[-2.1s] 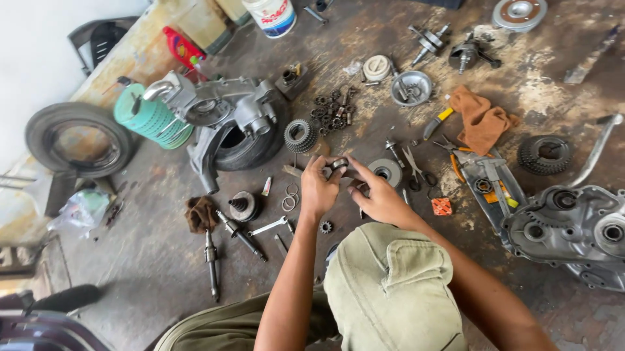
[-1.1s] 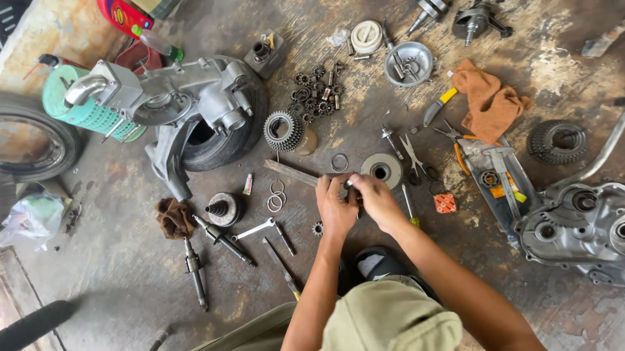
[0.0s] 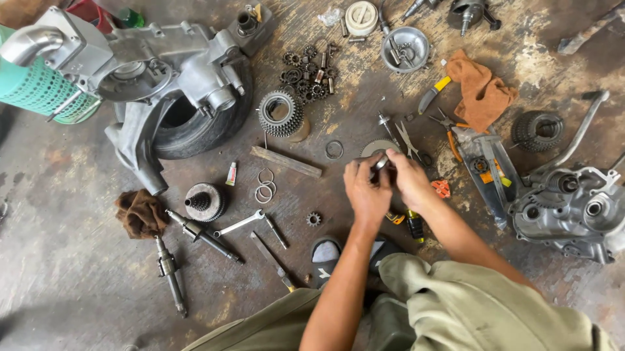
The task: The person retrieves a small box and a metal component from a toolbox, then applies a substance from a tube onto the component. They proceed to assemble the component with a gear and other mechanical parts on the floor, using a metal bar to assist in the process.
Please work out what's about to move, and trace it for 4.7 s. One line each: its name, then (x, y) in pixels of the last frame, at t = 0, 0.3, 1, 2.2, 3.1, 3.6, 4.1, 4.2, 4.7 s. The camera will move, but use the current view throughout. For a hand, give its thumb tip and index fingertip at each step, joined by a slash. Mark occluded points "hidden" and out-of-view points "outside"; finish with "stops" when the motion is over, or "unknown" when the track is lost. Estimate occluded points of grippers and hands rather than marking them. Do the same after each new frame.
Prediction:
small metal ball bearing: (381, 165) (450, 177) (505, 108) (484, 114) (452, 118) (399, 52) hidden hidden hidden
left hand: (384, 170)/(381, 161) (447, 184)/(447, 177) (505, 120)/(521, 99) (468, 142)/(497, 111) (457, 136)/(453, 107) (409, 68)/(403, 42) unknown
right hand: (389, 146)/(381, 163) (444, 184)/(451, 166) (526, 98)/(530, 65) (478, 143)/(509, 54) (480, 130)/(467, 96) (427, 69)/(413, 53) unknown

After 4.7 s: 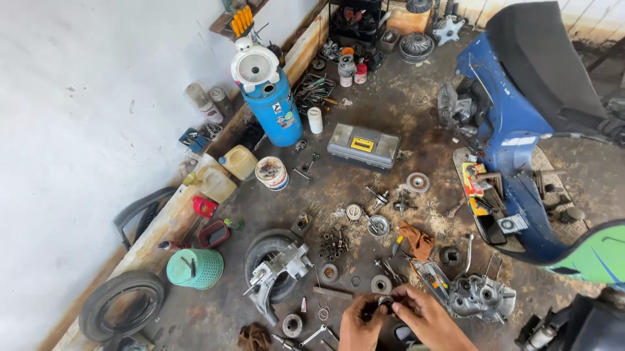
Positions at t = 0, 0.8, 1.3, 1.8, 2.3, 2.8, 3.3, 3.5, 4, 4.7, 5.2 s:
small metal ball bearing: (385, 302) (407, 313) (464, 293) (461, 292) (456, 298) (448, 297) (440, 297) (440, 298) (437, 301) (431, 310) (424, 331)
left hand: (383, 312)/(382, 301) (407, 321)/(404, 311) (462, 294)/(458, 287) (464, 296)/(459, 288) (454, 301)/(450, 292) (449, 300)/(445, 292) (439, 299)/(434, 289) (442, 301)/(439, 292) (438, 303)/(434, 293) (432, 314)/(425, 308) (419, 329)/(419, 331)
right hand: (397, 309)/(392, 303) (422, 325)/(409, 293) (486, 313)/(461, 273) (485, 317)/(462, 277) (479, 322)/(458, 283) (471, 323)/(451, 282) (468, 326)/(446, 281) (462, 325)/(441, 281) (458, 328)/(435, 284) (457, 337)/(435, 292) (441, 350)/(423, 314)

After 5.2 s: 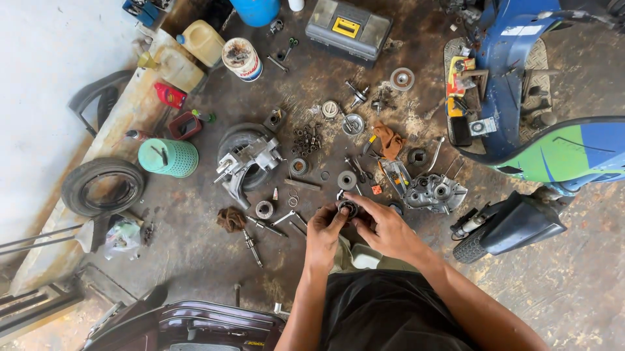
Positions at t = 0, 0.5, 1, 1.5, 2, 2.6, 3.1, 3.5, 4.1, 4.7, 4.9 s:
small metal ball bearing: (348, 209) (335, 213) (318, 217) (333, 221) (327, 226) (324, 223) (321, 225) (326, 221) (349, 214) (372, 216) (375, 215)
left hand: (346, 207)/(347, 210) (340, 216)/(336, 211) (321, 218)/(318, 215) (337, 221)/(336, 219) (329, 225)/(327, 223) (328, 223)/(326, 220) (325, 224)/(324, 221) (332, 219)/(332, 218) (349, 217)/(351, 215) (378, 214)/(374, 217) (377, 212)/(374, 215)
right hand: (357, 224)/(345, 194) (339, 231)/(337, 201) (324, 232)/(317, 205) (340, 235)/(326, 204) (333, 238)/(330, 218) (331, 239)/(322, 211) (327, 235)/(315, 206) (335, 233)/(321, 209) (356, 231)/(353, 204) (380, 225)/(370, 207) (379, 225)/(380, 208)

